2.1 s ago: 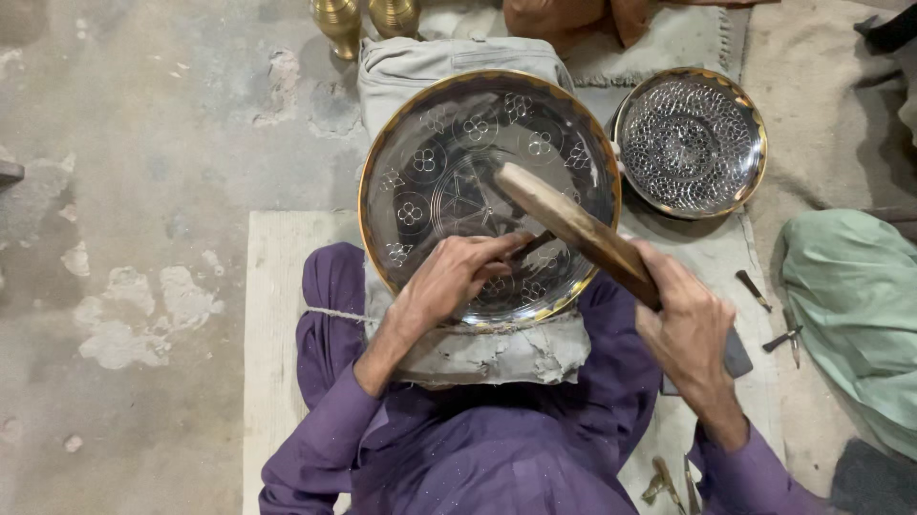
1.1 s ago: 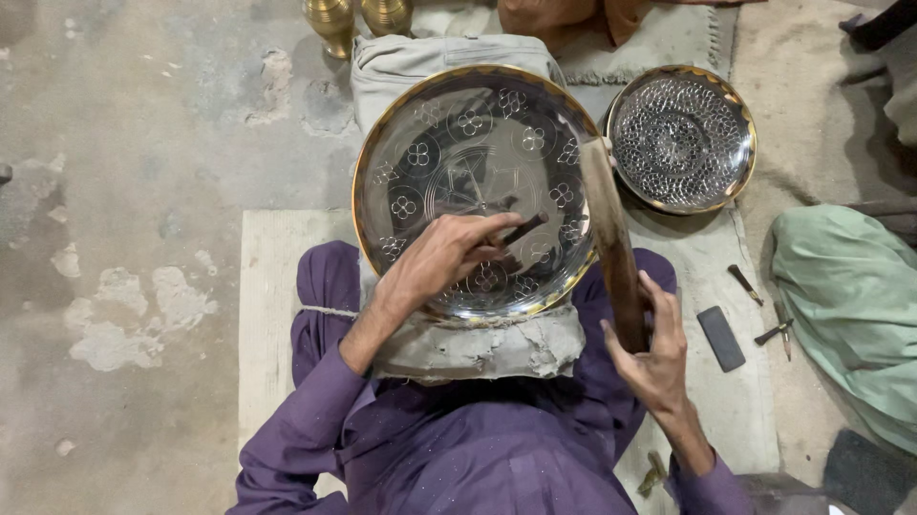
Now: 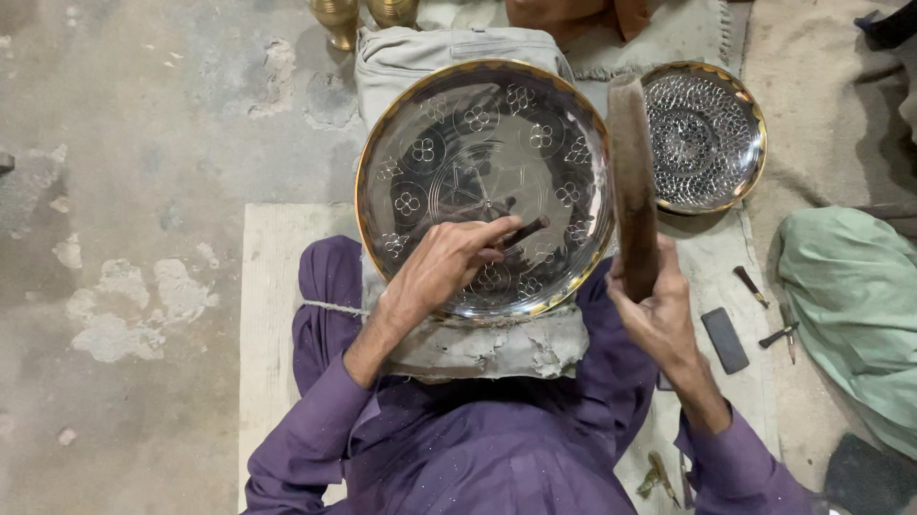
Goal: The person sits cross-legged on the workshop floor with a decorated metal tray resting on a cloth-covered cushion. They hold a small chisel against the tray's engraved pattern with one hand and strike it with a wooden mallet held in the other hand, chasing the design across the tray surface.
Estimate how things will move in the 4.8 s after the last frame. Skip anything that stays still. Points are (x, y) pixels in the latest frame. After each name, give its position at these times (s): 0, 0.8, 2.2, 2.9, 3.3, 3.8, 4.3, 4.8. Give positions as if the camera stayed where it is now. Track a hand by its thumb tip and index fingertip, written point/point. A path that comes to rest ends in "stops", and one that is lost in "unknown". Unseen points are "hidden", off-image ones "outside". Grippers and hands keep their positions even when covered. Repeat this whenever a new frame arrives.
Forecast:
long wooden mallet stick: (633, 193) (554, 159) (542, 211) (579, 246) (631, 303) (613, 243) (619, 235) (583, 219)
small dark metal chisel: (519, 236) (492, 230) (489, 233) (505, 248) (527, 274) (506, 228) (512, 238) (512, 234)
left hand: (499, 259)/(519, 214) (487, 252)/(485, 213) (485, 257)/(487, 212) (494, 270)/(527, 230) (499, 283)/(531, 260) (489, 254)/(509, 209) (491, 257)/(520, 218) (490, 259)/(512, 215)
right hand: (615, 275)/(636, 230) (598, 244)/(598, 173) (626, 260)/(597, 206) (610, 314)/(615, 277) (606, 325)/(626, 313) (610, 315)/(642, 271) (618, 304)/(647, 239) (611, 289)/(620, 220)

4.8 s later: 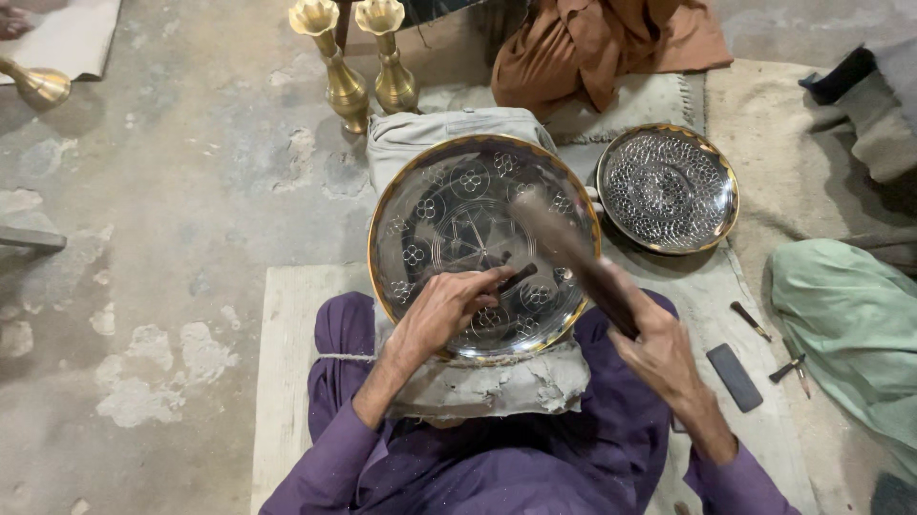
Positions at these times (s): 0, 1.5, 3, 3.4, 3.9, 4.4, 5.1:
long wooden mallet stick: (577, 263) (556, 241) (481, 237) (534, 252) (567, 255) (587, 293) (606, 349)
small dark metal chisel: (513, 280) (475, 279) (454, 300) (460, 298) (483, 289) (518, 298) (532, 321)
left hand: (494, 305)/(511, 263) (478, 300)/(468, 262) (473, 308)/(445, 289) (478, 307)/(451, 282) (483, 310)/(474, 270) (498, 319)/(519, 281) (496, 323)/(534, 301)
right hand: (612, 329)/(612, 262) (610, 257)/(559, 209) (565, 249)/(495, 197) (553, 250)/(501, 224) (611, 263)/(566, 229) (636, 333)/(626, 293) (633, 388)/(632, 354)

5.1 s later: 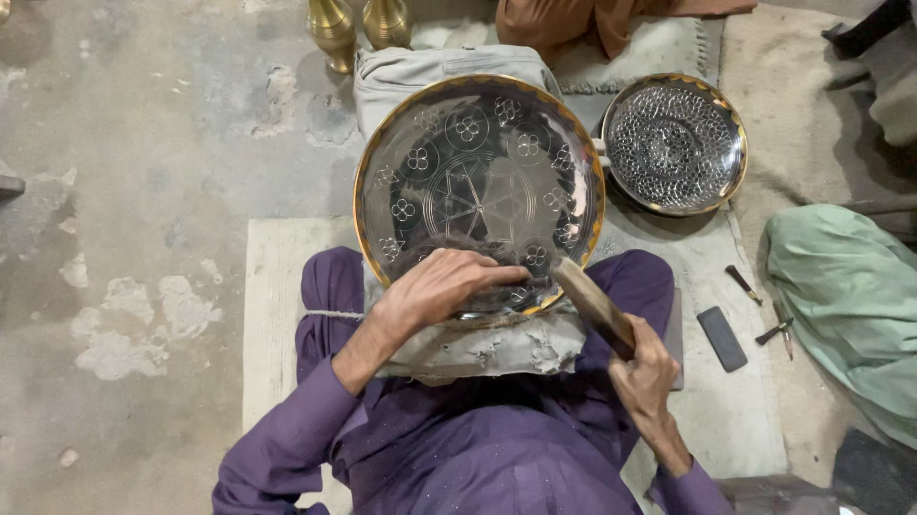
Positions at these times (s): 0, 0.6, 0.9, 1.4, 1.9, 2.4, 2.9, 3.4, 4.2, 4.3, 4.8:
long wooden mallet stick: (598, 310) (604, 244) (597, 236) (589, 240) (581, 235) (564, 187) (552, 173) (576, 218) (604, 319) (657, 329) (613, 296)
small dark metal chisel: (527, 282) (486, 242) (493, 241) (495, 241) (486, 243) (477, 243) (472, 250) (481, 249) (522, 284) (523, 288) (498, 258)
left hand: (490, 282)/(530, 261) (480, 265)/(488, 217) (478, 270)/(489, 221) (486, 266)/(491, 220) (479, 267)/(481, 222) (476, 270)/(469, 226) (473, 273)/(461, 232) (484, 275)/(477, 231) (494, 298)/(533, 271) (496, 299)/(531, 274) (484, 282)/(496, 239)
right hand: (622, 349)/(623, 315) (619, 301)/(633, 251) (626, 289)/(628, 232) (629, 278)/(603, 221) (634, 270)/(594, 215) (614, 248)/(593, 177) (610, 229)/(594, 156) (637, 258)/(607, 199) (617, 355)/(629, 330) (609, 352)/(629, 332) (612, 348)/(627, 306)

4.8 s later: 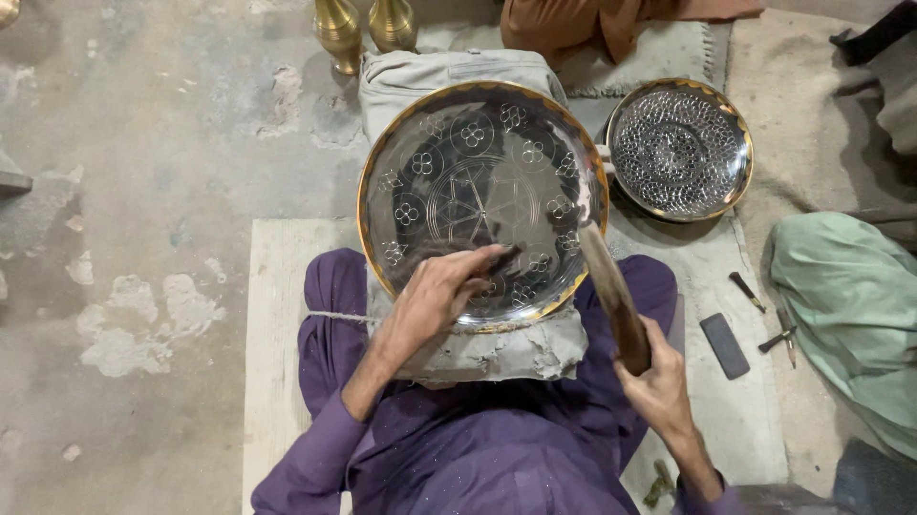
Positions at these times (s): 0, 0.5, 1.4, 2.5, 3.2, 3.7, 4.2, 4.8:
long wooden mallet stick: (615, 300) (533, 209) (546, 198) (589, 307) (569, 210) (551, 223) (542, 216) (529, 210)
small dark metal chisel: (500, 262) (462, 255) (482, 252) (507, 279) (472, 253) (466, 258) (450, 263) (452, 267)
left hand: (486, 285)/(498, 243) (475, 277)/(455, 238) (484, 282)/(472, 241) (479, 289)/(518, 264) (469, 279)/(463, 234) (468, 281)/(457, 238) (465, 283)/(448, 241) (466, 283)/(441, 247)
right hand: (613, 352)/(629, 311) (605, 251)/(578, 192) (599, 252)/(572, 181) (630, 358)/(630, 315) (617, 272)/(609, 205) (606, 244)/(552, 193) (590, 235)/(537, 188) (581, 210)/(520, 177)

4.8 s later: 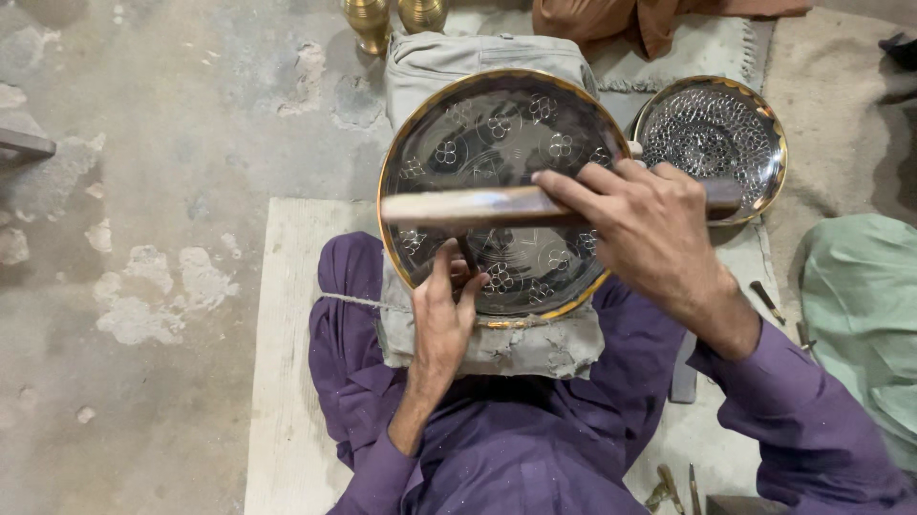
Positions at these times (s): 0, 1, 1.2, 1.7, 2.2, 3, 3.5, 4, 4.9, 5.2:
long wooden mallet stick: (552, 205) (611, 269) (663, 318) (681, 334) (628, 281) (565, 213) (581, 215) (598, 233) (613, 309) (624, 312)
small dark metal chisel: (467, 257) (533, 276) (542, 291) (528, 276) (495, 254) (468, 268) (482, 254) (508, 251) (525, 286) (521, 274)
left hand: (480, 275)/(457, 237) (516, 299)/(552, 266) (514, 303)/(553, 277) (513, 297)/(550, 266) (496, 277)/(490, 234) (490, 278)/(461, 259) (492, 275)/(478, 239) (502, 281)/(502, 237) (492, 310)/(546, 269) (489, 301)/(534, 259)
right hand: (605, 208)/(545, 171) (631, 322)/(640, 290) (630, 343)/(658, 313) (629, 360)/(647, 344) (645, 336)/(654, 290) (602, 211)/(535, 176) (608, 224)/(570, 180) (655, 258)/(623, 203) (637, 358)/(643, 319) (661, 352)/(663, 313)

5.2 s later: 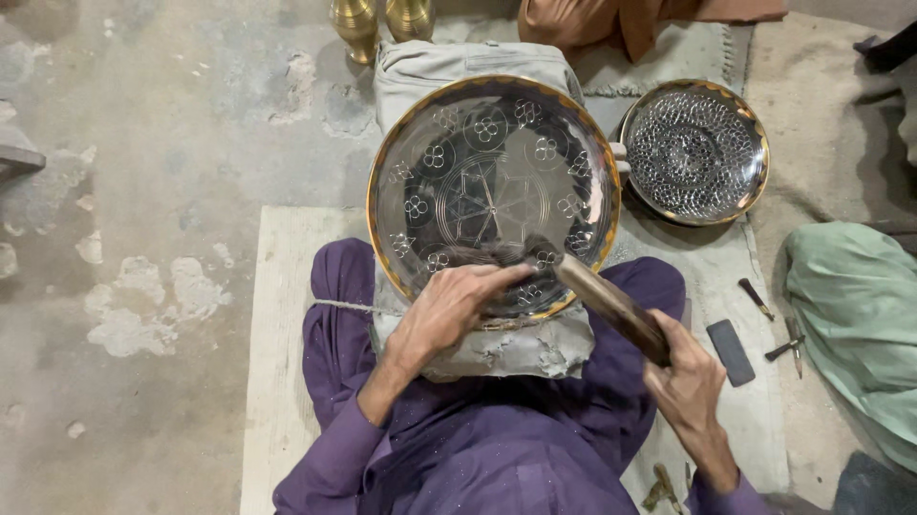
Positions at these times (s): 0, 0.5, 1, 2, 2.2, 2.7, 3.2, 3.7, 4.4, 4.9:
long wooden mallet stick: (616, 312) (581, 234) (555, 216) (548, 223) (485, 202) (559, 222) (692, 282) (633, 281) (664, 255) (637, 296)
small dark metal chisel: (513, 276) (460, 261) (460, 264) (452, 274) (451, 270) (445, 273) (431, 261) (511, 251) (532, 269) (543, 290)
left hand: (482, 304)/(525, 261) (474, 280)/(452, 244) (474, 284)/(454, 251) (475, 286)/(449, 270) (478, 287)/(429, 250) (463, 283)/(442, 261) (449, 281)/(416, 231) (503, 279)/(516, 231) (513, 290)/(547, 257) (516, 298)/(552, 272)
right hand: (654, 350)/(655, 312) (625, 288)/(623, 231) (595, 220)/(539, 188) (564, 226)/(516, 192) (567, 219)/(517, 174) (623, 238)/(583, 186) (625, 313)/(643, 306) (606, 346)/(615, 334) (612, 309)/(632, 310) (622, 314)/(641, 304)

